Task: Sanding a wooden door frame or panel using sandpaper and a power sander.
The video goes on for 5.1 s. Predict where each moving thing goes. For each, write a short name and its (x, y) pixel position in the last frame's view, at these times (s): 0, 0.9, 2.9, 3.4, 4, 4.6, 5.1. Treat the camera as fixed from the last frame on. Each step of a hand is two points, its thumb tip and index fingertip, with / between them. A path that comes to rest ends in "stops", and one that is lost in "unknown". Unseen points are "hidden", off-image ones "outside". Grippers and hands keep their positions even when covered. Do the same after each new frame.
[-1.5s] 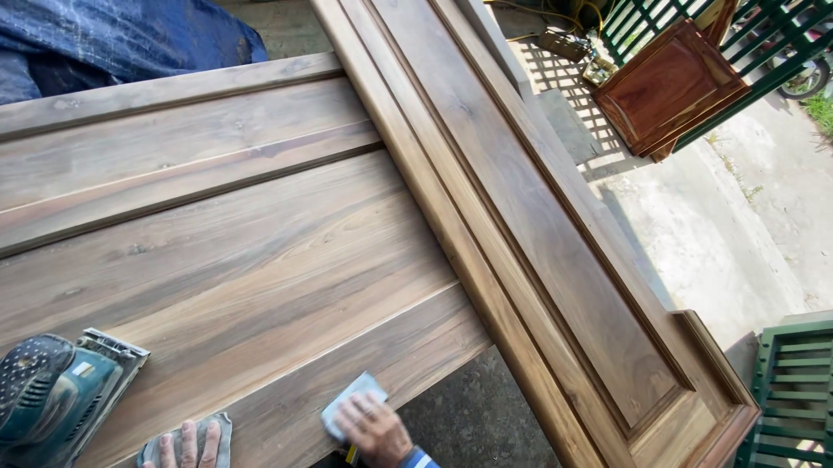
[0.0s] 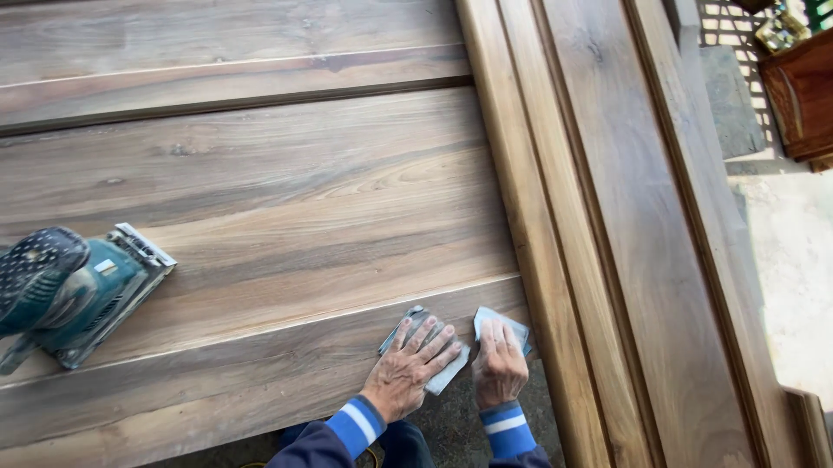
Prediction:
teal power sander: (78, 294) (78, 294) (78, 294) (78, 294) (69, 264) (129, 360) (420, 467)
larger folded gray-blue sandpaper: (427, 351) (321, 392) outside outside outside outside outside
small folded light blue sandpaper: (502, 333) (442, 343) (23, 443) outside outside outside outside
left hand: (432, 373)/(459, 342) (312, 417)/(340, 380) outside outside outside outside outside
right hand: (488, 340)/(487, 319) (428, 354)/(422, 339) outside/(37, 434) outside/(18, 344) outside outside/(31, 460) outside

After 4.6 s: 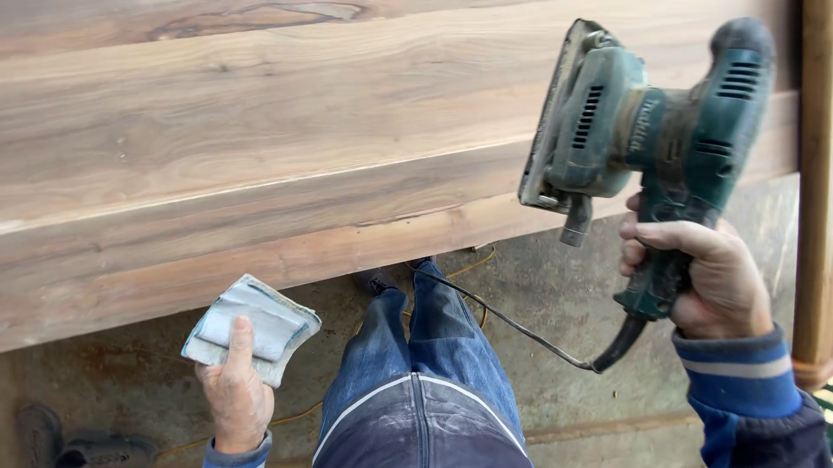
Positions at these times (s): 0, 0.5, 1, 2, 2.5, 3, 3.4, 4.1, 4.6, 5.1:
teal power sander: (657, 143) (812, 249) (817, 232) (812, 196) (723, 215) (723, 187) (825, 150) (796, 135) (787, 138) (743, 135)
larger folded gray-blue sandpaper: (254, 333) (300, 296) (360, 286) (341, 245) (350, 238) (735, 150) outside (827, 129) (821, 134) (773, 129)
small folded light blue sandpaper: (247, 325) (295, 287) (357, 279) (336, 236) (347, 231) hidden hidden hidden hidden hidden
left hand: (238, 323)/(235, 303) (293, 284)/(285, 265) (353, 276)/(341, 254) (334, 231)/(330, 214) (342, 225)/(346, 217) (745, 114)/(734, 110) outside outside/(806, 117) outside/(807, 111) (781, 97)/(767, 104)
right hand: (646, 230)/(636, 205) (815, 351)/(809, 327) (811, 313)/(809, 294) (800, 270)/(796, 250) (746, 290)/(764, 286) (810, 244)/(787, 207) (827, 190)/(815, 164) (818, 162)/(805, 144) (809, 165)/(794, 145) (776, 164)/(760, 139)

